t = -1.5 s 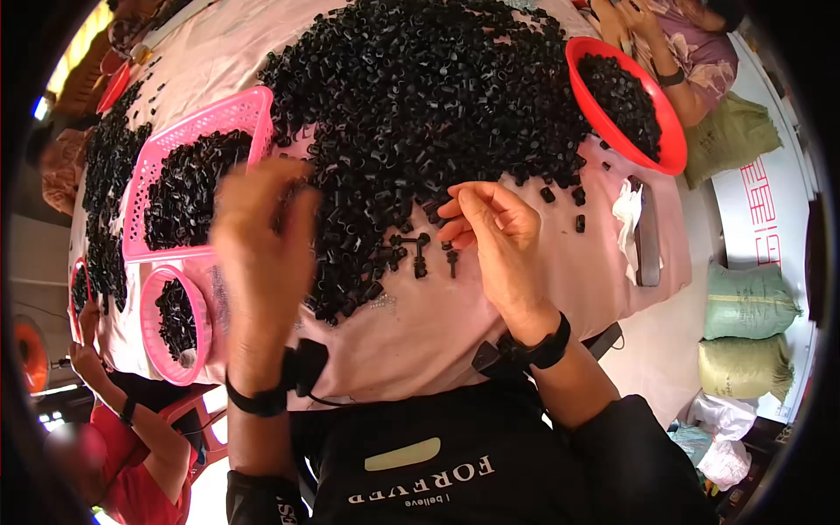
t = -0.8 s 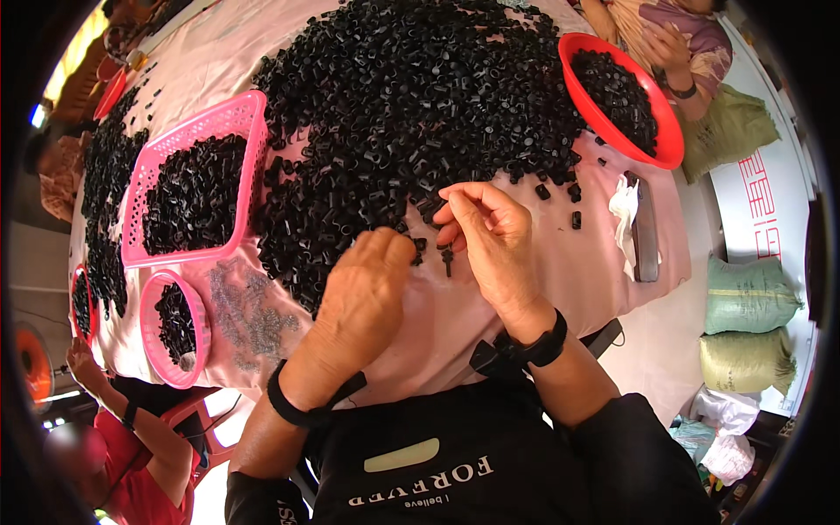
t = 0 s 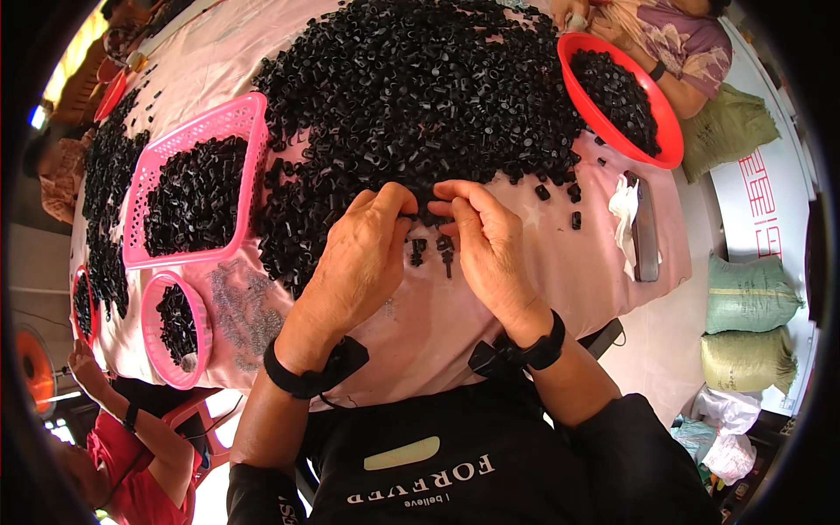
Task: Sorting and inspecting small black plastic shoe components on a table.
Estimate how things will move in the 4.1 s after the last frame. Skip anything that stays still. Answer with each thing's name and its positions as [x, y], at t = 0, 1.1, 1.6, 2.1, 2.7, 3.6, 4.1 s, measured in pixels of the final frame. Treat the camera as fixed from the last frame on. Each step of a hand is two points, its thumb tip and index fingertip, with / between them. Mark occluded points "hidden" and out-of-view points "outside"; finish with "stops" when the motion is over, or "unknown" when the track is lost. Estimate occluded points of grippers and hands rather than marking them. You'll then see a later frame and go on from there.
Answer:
black plastic cord-lock shell: [420, 217] [423, 217] [427, 213] [420, 222] [429, 218] [431, 205] [408, 236]
left hand: [396, 218]/[405, 204] [392, 227]/[408, 216] [380, 230]/[389, 221] [386, 233]/[393, 220] [398, 274]/[406, 262] [389, 312]/[400, 301] [387, 237]/[398, 231]
right hand: [456, 196]/[439, 187] [434, 222]/[429, 193] [429, 221]/[426, 187] [425, 215]/[420, 207] [432, 208]/[422, 201] [428, 208]/[427, 198] [403, 245]/[402, 232]

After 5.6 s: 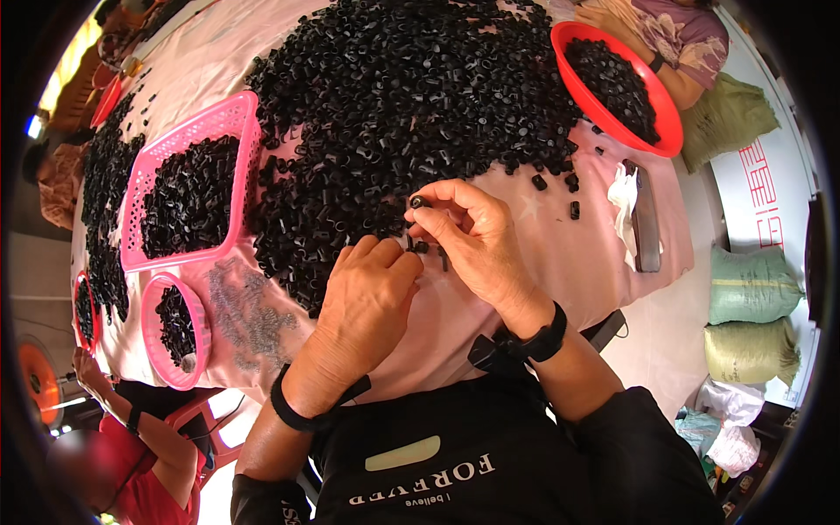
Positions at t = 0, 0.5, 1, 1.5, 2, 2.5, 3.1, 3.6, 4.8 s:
black plastic cord-lock shell: [417, 202] [411, 211] [408, 218] [407, 218] [404, 222] [404, 231] hidden hidden hidden
left hand: [405, 283]/[411, 272] [381, 228]/[387, 211] [389, 215]/[395, 202] [400, 233]/[407, 204] [402, 243]/[403, 201] [401, 238]/[401, 203] [399, 228]/[415, 214] [378, 220]/[398, 198] [376, 216]/[392, 190]
right hand: [414, 212]/[414, 200] [407, 221]/[407, 208] [402, 230]/[400, 220] [411, 221]/[398, 223] [405, 230]/[396, 238] [407, 222]/[400, 240] [451, 180]/[440, 162] [470, 171]/[459, 149] [465, 174]/[440, 160]

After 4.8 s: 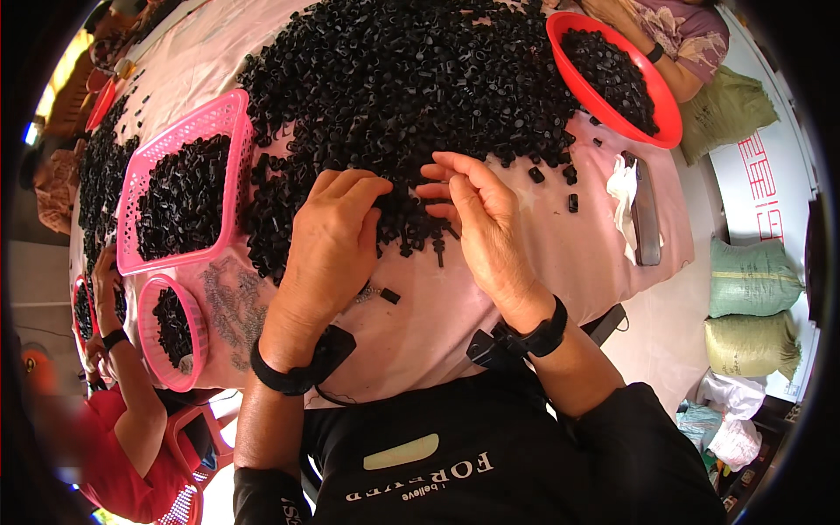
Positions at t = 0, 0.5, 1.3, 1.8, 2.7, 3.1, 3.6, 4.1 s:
black plastic cord-lock shell: hidden hidden hidden [415, 217] [410, 198] [408, 201] [388, 223] [389, 222]
left hand: [369, 212]/[384, 186] [386, 214]/[406, 191] [401, 233]/[414, 212] [396, 229]/[402, 206] [366, 294]/[376, 284] [369, 275]/[374, 266] [368, 225]/[379, 201] [372, 221]/[387, 201]
right hand: [459, 168]/[433, 154] [456, 174]/[436, 163] [467, 169]/[447, 155] [443, 183]/[426, 168] [413, 202]/[399, 191] [409, 206]/[396, 195] [395, 230]/[384, 221] [395, 229]/[386, 220]

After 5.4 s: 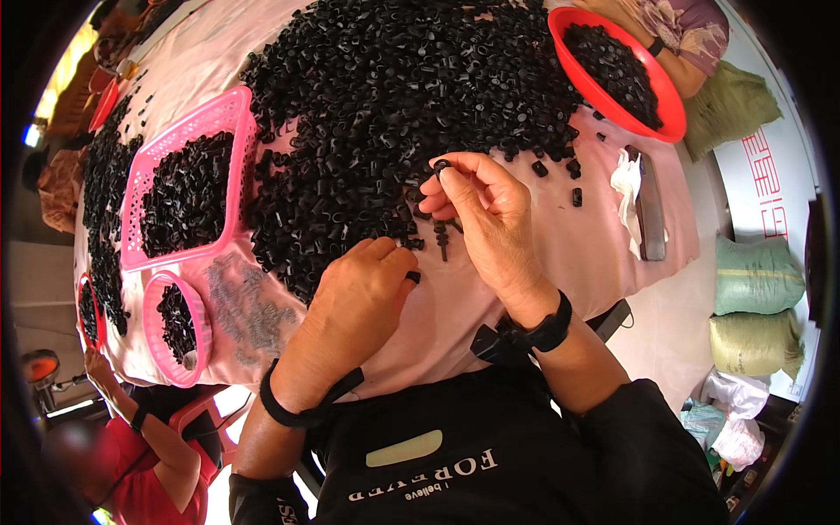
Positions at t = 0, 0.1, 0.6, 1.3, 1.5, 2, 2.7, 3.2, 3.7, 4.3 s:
black plastic cord-lock shell: [441, 167] [441, 164] [434, 172] [435, 170] [432, 172] [407, 201] [407, 224] [403, 205] hidden hidden
left hand: [399, 281]/[408, 265] [399, 269]/[407, 252] [401, 240]/[411, 227] [389, 260]/[398, 243] [393, 261]/[400, 246] [371, 214]/[386, 197] [388, 210]/[412, 191] [403, 230]/[403, 180] [408, 236]/[407, 198] [389, 266]/[395, 252]
right hand: [441, 170]/[428, 163] [444, 168]/[431, 161] [434, 177]/[422, 171] [437, 174]/[428, 170] [435, 175]/[424, 172] [407, 204]/[399, 199] [406, 208]/[391, 214] [403, 207]/[393, 219] [405, 212]/[398, 231] [440, 171]/[421, 179]

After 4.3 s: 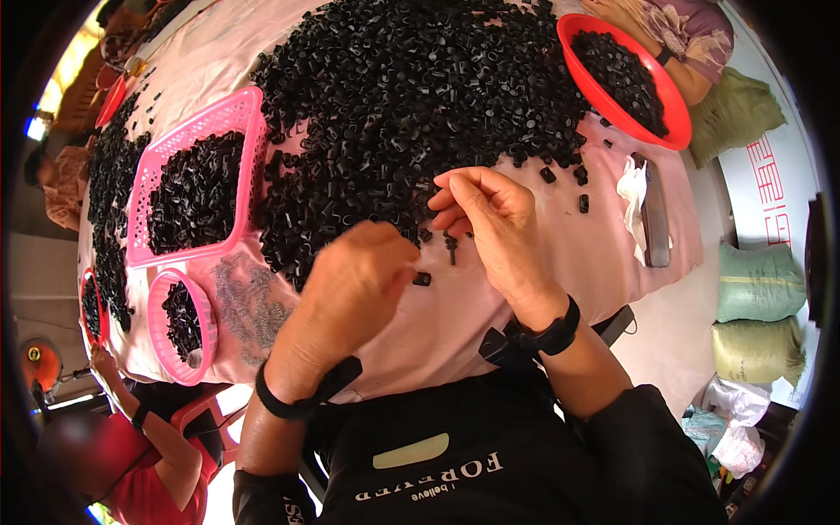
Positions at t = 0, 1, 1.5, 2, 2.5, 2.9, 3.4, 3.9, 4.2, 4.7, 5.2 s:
black plastic cord-lock shell: hidden [451, 186] [448, 178] [435, 189] [422, 200] [408, 220] [407, 221] [410, 221] [408, 220] [411, 216] hidden
left hand: [401, 267]/[407, 253] [412, 241]/[422, 227] [420, 245]/[424, 233] [379, 263]/[382, 253] [386, 254]/[387, 246] [398, 212]/[395, 208] [379, 206]/[381, 186] [399, 216]/[417, 181] [394, 214]/[414, 176] [413, 242]/[412, 190] [417, 240]/[414, 196]
right hand: [454, 175]/[435, 182] [456, 172]/[448, 174] [442, 185]/[434, 169] [430, 197]/[423, 182] [422, 208]/[413, 194] [407, 233]/[398, 219] [407, 232]/[400, 218] [410, 233]/[400, 223] [408, 230]/[398, 224] [413, 216]/[403, 221] [413, 217]/[407, 233]

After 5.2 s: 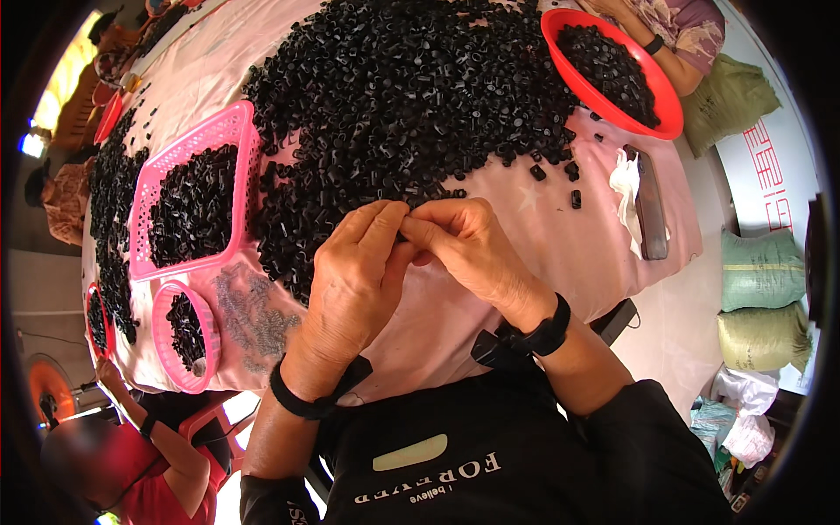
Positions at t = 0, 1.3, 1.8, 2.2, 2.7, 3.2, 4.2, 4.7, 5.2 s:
black plastic cord-lock shell: hidden hidden [425, 194] [418, 200] [403, 214] [394, 227] [452, 167] [458, 163] [444, 171]
black plastic plunger pin: hidden hidden hidden hidden hidden hidden [450, 224] [453, 228] [407, 200]
left hand: [407, 245]/[401, 202] [383, 193]/[397, 173] [373, 244]/[383, 231] [352, 248]/[361, 233] [365, 266]/[366, 258] [375, 225]/[388, 210] [396, 224]/[410, 209] [425, 239]/[444, 230] [396, 207]/[397, 193]
right hand: [401, 223]/[397, 239] [442, 182]/[432, 167] [419, 201]/[409, 192] [416, 205]/[405, 200] [404, 221]/[396, 206] [398, 241]/[389, 228] [445, 176]/[440, 161] [455, 172]/[445, 156] [442, 180]/[433, 165]

